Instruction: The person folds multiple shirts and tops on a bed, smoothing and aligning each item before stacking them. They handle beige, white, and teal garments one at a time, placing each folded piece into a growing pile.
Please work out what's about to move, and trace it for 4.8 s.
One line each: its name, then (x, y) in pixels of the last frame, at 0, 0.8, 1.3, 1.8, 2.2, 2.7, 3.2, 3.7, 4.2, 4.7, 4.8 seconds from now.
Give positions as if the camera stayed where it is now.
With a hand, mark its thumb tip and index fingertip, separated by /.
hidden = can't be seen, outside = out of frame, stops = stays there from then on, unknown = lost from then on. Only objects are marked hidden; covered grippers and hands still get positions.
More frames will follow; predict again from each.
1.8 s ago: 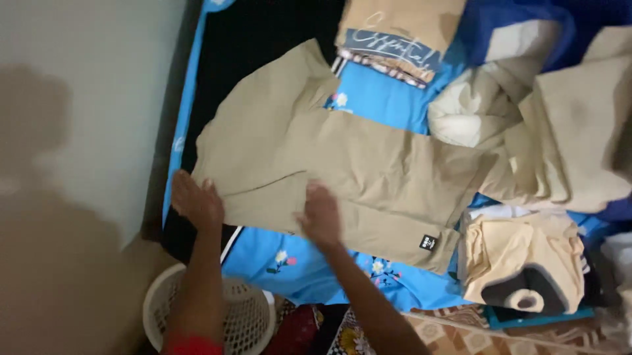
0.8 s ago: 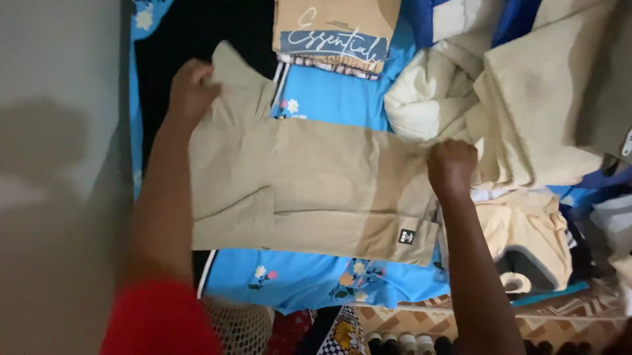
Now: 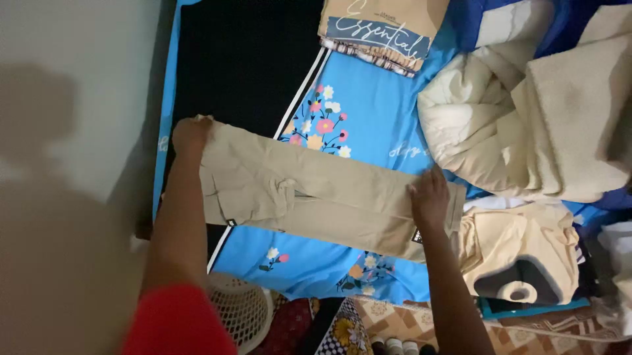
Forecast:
khaki polo-logo T-shirt: (321, 199) (314, 190) (314, 192) (322, 195) (318, 191) (311, 197) (315, 193) (313, 194) stops
left hand: (210, 117)/(203, 129) (185, 110)/(188, 110) (185, 118)/(194, 120) (182, 109)/(180, 120) (184, 103)/(181, 99) (249, 143)/(224, 118) (250, 143)/(225, 119) (249, 141)/(224, 117) (252, 144)/(231, 120) (307, 196)/(306, 190) (303, 201)/(304, 193)
right hand: (416, 187)/(429, 173) (225, 218)/(225, 202) (282, 176)/(281, 173) (287, 165)/(308, 150) (292, 162)/(306, 149) (288, 179)/(310, 166) (292, 211)/(307, 186) (245, 170)/(250, 148) (324, 184)/(341, 163) (420, 216)/(447, 209) (422, 218)/(447, 218)

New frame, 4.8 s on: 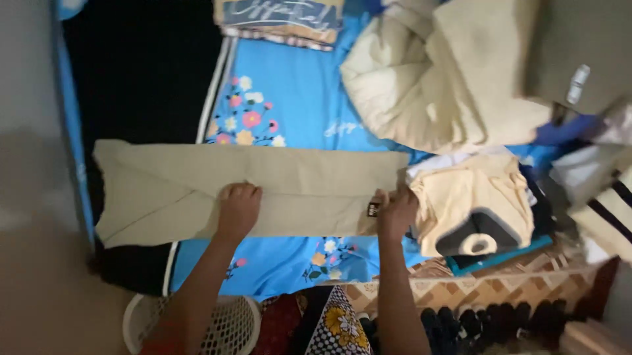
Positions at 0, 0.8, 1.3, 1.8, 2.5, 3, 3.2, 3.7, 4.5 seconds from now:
khaki polo-logo T-shirt: (262, 190) (219, 193) (205, 187) (203, 187) (205, 187) (181, 194) (146, 186) (156, 192) (136, 193)
left hand: (258, 199)/(257, 191) (262, 191)/(282, 191) (250, 189)/(251, 191) (233, 190)/(232, 184) (262, 193)/(247, 172) (227, 186)/(238, 166) (210, 198)/(218, 181) (203, 224)/(206, 216) (114, 231)/(100, 240)
right hand: (380, 190)/(403, 185) (294, 219)/(295, 191) (313, 203)/(310, 194) (266, 192)/(268, 171) (296, 197)/(309, 186) (222, 208)/(229, 188) (125, 197)/(137, 183) (140, 156)/(138, 131) (122, 195)/(93, 171)

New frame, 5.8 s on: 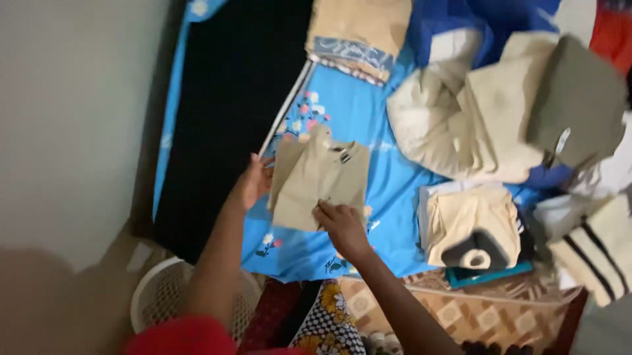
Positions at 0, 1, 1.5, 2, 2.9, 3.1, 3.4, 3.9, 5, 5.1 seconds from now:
khaki polo-logo T-shirt: (320, 180) (310, 201) (310, 201) (313, 200) (353, 21) (356, 25) (342, 44) stops
cream T-shirt with dark print: (472, 227) (472, 227) (472, 227) (472, 227) (472, 227) (472, 227) (472, 227) (469, 234) (333, 226) (333, 227)
left hand: (264, 157)/(277, 154) (290, 162)/(288, 164) (283, 155)/(280, 166) (286, 192)/(284, 196) (318, 22)/(311, 23) (316, 24)/(307, 24) (355, 77)/(350, 50) (321, 276)/(320, 252) (302, 228)/(292, 221) (308, 228)/(297, 220)
right hand: (326, 225)/(317, 216) (349, 205)/(348, 205) (355, 199)/(348, 200) (354, 208)/(352, 209) (385, 58)/(389, 65) (392, 70)/(392, 73) (368, 184)/(366, 185) (469, 269)/(481, 274) (352, 277)/(352, 270) (365, 261)/(368, 254)

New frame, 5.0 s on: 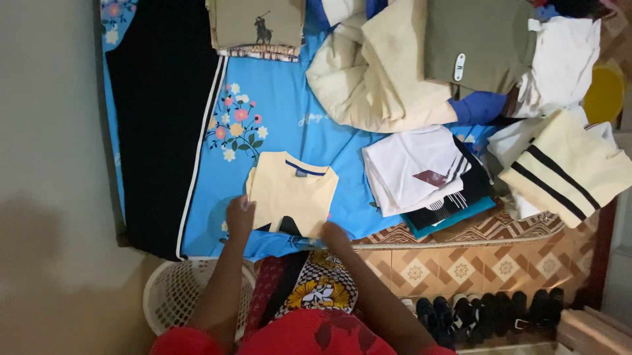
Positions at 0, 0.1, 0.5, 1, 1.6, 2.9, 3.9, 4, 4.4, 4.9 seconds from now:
cream T-shirt with dark print: (291, 195) (291, 196) (295, 192) (285, 198) (286, 199) (288, 191) (286, 183) (285, 186) (274, 125) outside
left hand: (256, 201)/(248, 197) (264, 201)/(254, 195) (272, 180)/(259, 165) (253, 206)/(247, 194) (253, 218)/(247, 220) (267, 154)/(265, 150) (256, 180)/(248, 185) (254, 189)/(248, 196) (223, 118)/(224, 125) outside
right hand: (317, 238)/(318, 232) (323, 220)/(328, 215) (319, 184)/(326, 180) (313, 217)/(315, 210) (317, 216)/(325, 216) (327, 174)/(335, 166) (312, 197)/(320, 195) (307, 199)/(314, 198) (322, 124)/(324, 134) (304, 7)/(307, 14)

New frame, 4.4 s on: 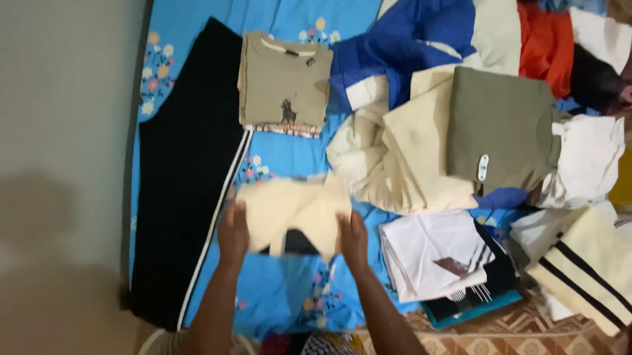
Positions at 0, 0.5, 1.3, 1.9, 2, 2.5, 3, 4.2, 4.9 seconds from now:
cream T-shirt with dark print: (293, 215) (284, 68) (285, 88) (287, 105) stops
white T-shirt with maroon print: (434, 253) (434, 253) (434, 253) (434, 253) (434, 253) (432, 250) (359, 243) (309, 258) (285, 270)
left hand: (243, 203)/(243, 207) (246, 72)/(245, 79) (279, 68)/(264, 51) (298, 288)/(292, 262) (294, 309)/(296, 280) (302, 319)/(295, 303) (298, 289)/(296, 276) (282, 263)/(280, 254) (252, 297)/(251, 286)
right hand: (340, 214)/(342, 223) (327, 92)/(329, 97) (294, 80)/(312, 59) (329, 278)/(329, 272) (350, 279)/(355, 272) (444, 266)/(449, 275) (336, 278)/(342, 256) (285, 309)/(286, 304) (298, 298)/(302, 274)

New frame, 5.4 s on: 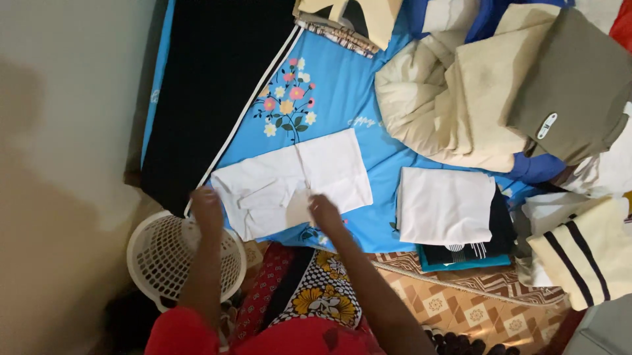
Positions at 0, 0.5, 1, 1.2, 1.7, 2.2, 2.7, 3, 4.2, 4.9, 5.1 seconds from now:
white T-shirt with maroon print: (293, 184) (295, 187) (296, 187) (294, 185) (294, 186) (294, 184) (295, 185) (292, 183) (324, 181) (329, 179) (323, 177)
left hand: (213, 190)/(209, 191) (234, 187)/(233, 190) (224, 170)/(218, 172) (233, 181)/(239, 175) (231, 178)/(236, 174) (237, 173)/(237, 169) (252, 164)/(250, 162) (293, 180)/(296, 174) (352, 142)/(332, 142) (356, 147)/(351, 139) (327, 154)/(321, 144)
right hand: (312, 210)/(311, 202) (274, 215)/(264, 202) (280, 216)/(274, 211) (268, 219)/(267, 219) (281, 171)/(288, 170) (289, 173)/(293, 172) (306, 191)/(305, 186) (332, 177)/(342, 165) (371, 201)/(365, 206) (373, 189)/(372, 185) (353, 199)/(352, 195)

